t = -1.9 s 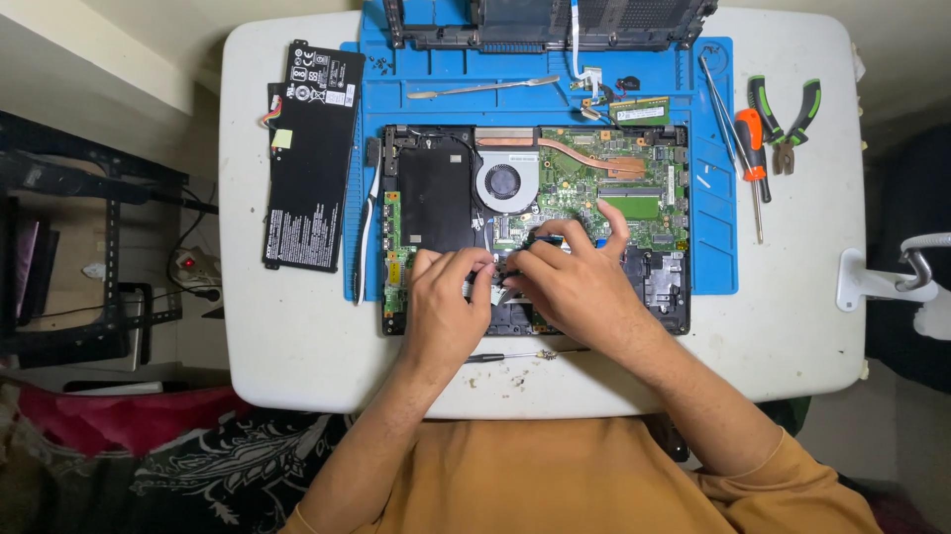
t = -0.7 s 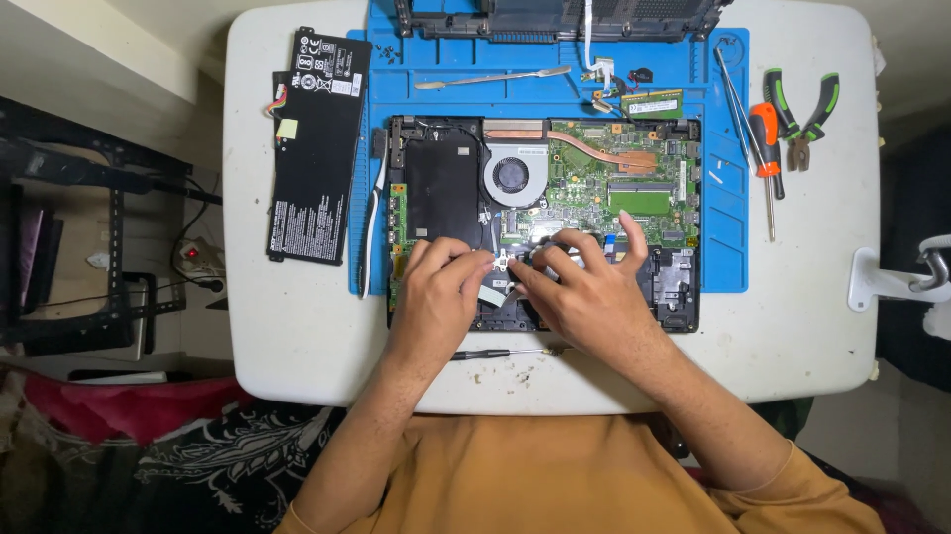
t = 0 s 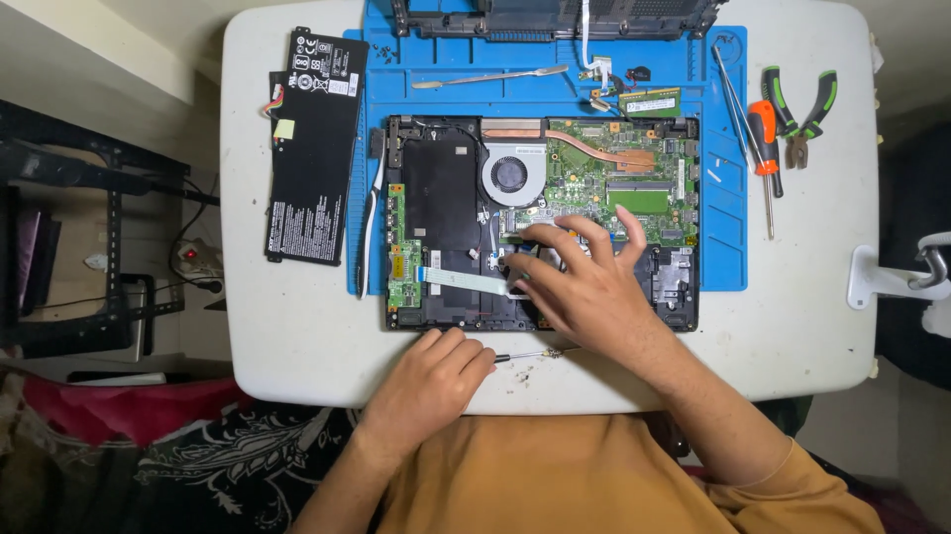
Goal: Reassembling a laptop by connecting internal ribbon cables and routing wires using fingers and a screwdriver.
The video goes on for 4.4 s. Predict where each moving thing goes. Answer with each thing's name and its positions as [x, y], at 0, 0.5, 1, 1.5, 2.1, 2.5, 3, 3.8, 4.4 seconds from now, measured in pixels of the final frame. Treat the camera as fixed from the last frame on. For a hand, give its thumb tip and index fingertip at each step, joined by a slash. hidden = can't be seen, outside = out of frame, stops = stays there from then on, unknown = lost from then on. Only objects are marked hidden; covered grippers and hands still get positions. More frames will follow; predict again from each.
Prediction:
black precision screwdriver with blue cap: [508, 356] [468, 325] [473, 328] [473, 321] [463, 324] [463, 324] [465, 319] [447, 318] [417, 296]
left hand: [494, 357]/[480, 368] [444, 340]/[440, 329] [450, 340]/[445, 331] [448, 336]/[446, 322] [445, 331]/[447, 321] [428, 325]/[448, 325] [437, 335]/[434, 319] [428, 329]/[431, 330] [362, 332]/[360, 325]
right hand: [516, 276]/[514, 262] [575, 307]/[579, 282] [553, 308]/[550, 296] [545, 307]/[550, 296] [539, 300]/[546, 295] [560, 277]/[560, 282] [594, 262]/[589, 265] [573, 257]/[563, 256] [573, 253]/[556, 256]

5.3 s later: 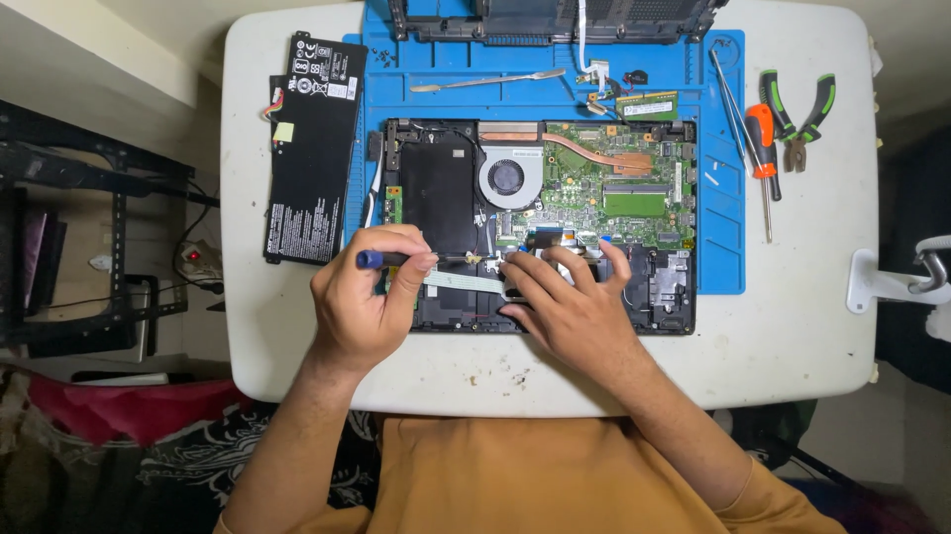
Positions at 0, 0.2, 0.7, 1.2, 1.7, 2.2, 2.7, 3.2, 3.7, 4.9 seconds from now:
black precision screwdriver with blue cap: [431, 258] [431, 258] [467, 238] [511, 184] [510, 180] [511, 177] [462, 228] [409, 283] [442, 318] [451, 328]
left hand: [421, 245]/[417, 252] [428, 246]/[424, 254] [485, 253]/[489, 222] [453, 244]/[488, 257] [499, 258]/[487, 217] [476, 243]/[508, 252] [464, 232]/[467, 249] [400, 293]/[379, 299] [429, 324]/[409, 329] [446, 341]/[425, 336]
right hand: [503, 300]/[507, 267] [503, 303]/[508, 268] [502, 304]/[511, 266] [504, 305]/[511, 269] [504, 305]/[506, 263] [505, 304]/[510, 269] [504, 304]/[510, 271] [544, 292]/[550, 264] [584, 285]/[580, 285] [556, 307]/[568, 295]

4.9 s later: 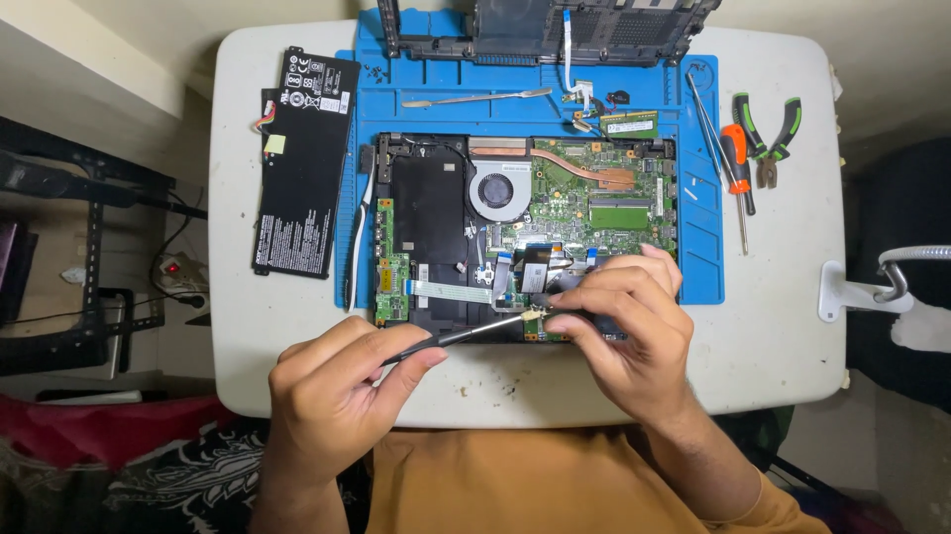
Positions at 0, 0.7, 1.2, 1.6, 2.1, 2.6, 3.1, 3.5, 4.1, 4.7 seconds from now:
black precision screwdriver with blue cap: [444, 338] [466, 333] [481, 339] [477, 338] [481, 338] [463, 338] [429, 337] [464, 342] [475, 343] [462, 337]
left hand: [440, 352]/[418, 346] [462, 347]/[446, 330] [461, 355]/[449, 349] [453, 351]/[438, 344] [459, 351]/[444, 341] [451, 350]/[436, 335] [410, 350]/[399, 336] [430, 361]/[415, 345] [444, 358]/[431, 349] [442, 352]/[435, 341]
right hand: [546, 317]/[557, 306] [548, 297]/[548, 303] [553, 302]/[553, 314] [545, 311]/[558, 315] [557, 306]/[562, 322] [567, 302]/[565, 321] [604, 293]/[608, 266] [597, 285]/[601, 264] [608, 281]/[616, 264] [594, 272]/[590, 268]

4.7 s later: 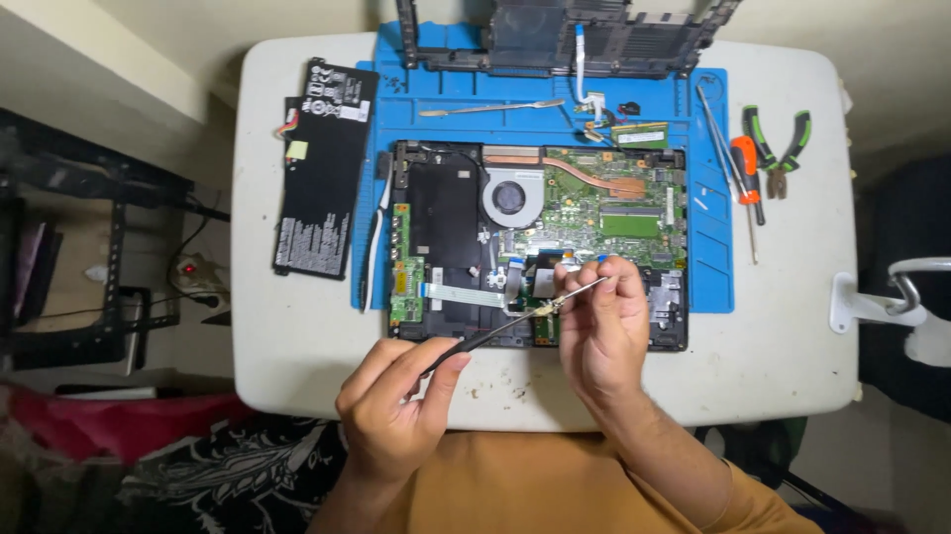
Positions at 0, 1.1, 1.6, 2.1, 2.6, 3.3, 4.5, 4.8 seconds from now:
black precision screwdriver with blue cap: [477, 340] [403, 285] [478, 286] [481, 282] [508, 252] hidden hidden hidden
left hand: [458, 354]/[451, 343] [383, 289]/[388, 281] [449, 261]/[443, 287] [452, 255]/[442, 288] [481, 268]/[461, 298] [498, 264]/[499, 269] [504, 264]/[493, 279] [498, 269]/[481, 289]
right hand: [607, 281]/[602, 277] [522, 331]/[541, 288] [505, 332]/[517, 285] [505, 332]/[519, 284] [509, 333]/[520, 286] [514, 334]/[518, 288] stops

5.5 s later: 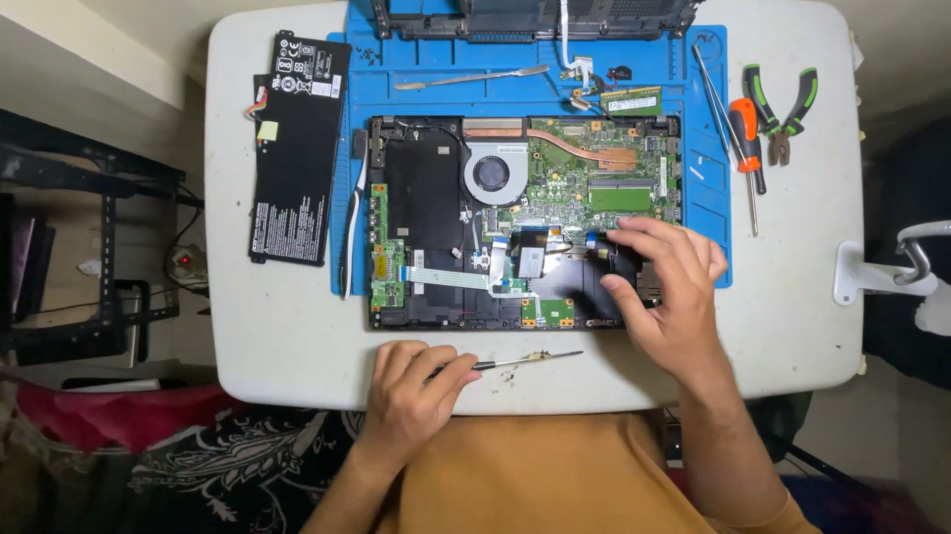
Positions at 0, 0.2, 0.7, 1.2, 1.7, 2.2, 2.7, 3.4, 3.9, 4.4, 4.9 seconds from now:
long white ribbon cable with blue ends: [464, 279] [464, 279] [475, 287] [485, 279] [478, 282] [482, 276] [491, 255] stops
left hand: [480, 373]/[471, 360] [473, 368]/[467, 359] [500, 285]/[479, 265] [505, 267]/[494, 249] [480, 269]/[475, 267] [503, 274]/[489, 250] [502, 273]/[492, 261] [492, 271]/[499, 266] stops
right hand: [605, 275]/[610, 242] [574, 269]/[574, 243] [519, 248]/[521, 246] [520, 233]/[521, 225] [495, 230]/[499, 220] [507, 218]/[509, 212] [513, 221]/[515, 213] stops

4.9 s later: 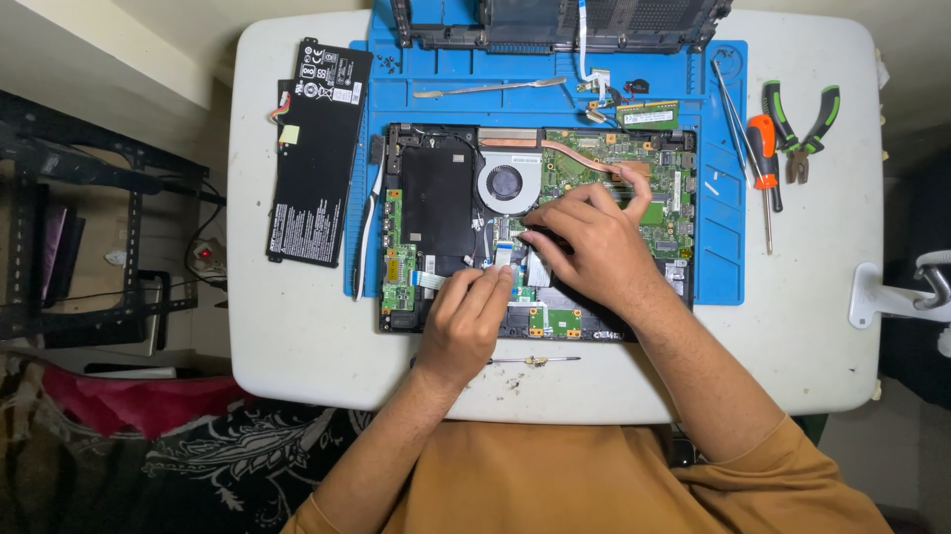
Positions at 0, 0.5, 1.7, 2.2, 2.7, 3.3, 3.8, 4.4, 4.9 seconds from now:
left hand: [506, 281]/[511, 275] [504, 280]/[511, 273] [506, 276]/[510, 266] [505, 271]/[505, 259] [501, 247]/[499, 236] [489, 246]/[500, 244] [486, 246]/[499, 241] [484, 256]/[500, 253] [483, 262]/[499, 258]
right hand: [528, 233]/[530, 224] [522, 246]/[528, 223] [509, 236]/[517, 226] [513, 235]/[519, 230] [528, 226]/[536, 219] [510, 252]/[516, 241] [509, 246]/[512, 241] [511, 245]/[510, 247] [512, 250]/[512, 250]

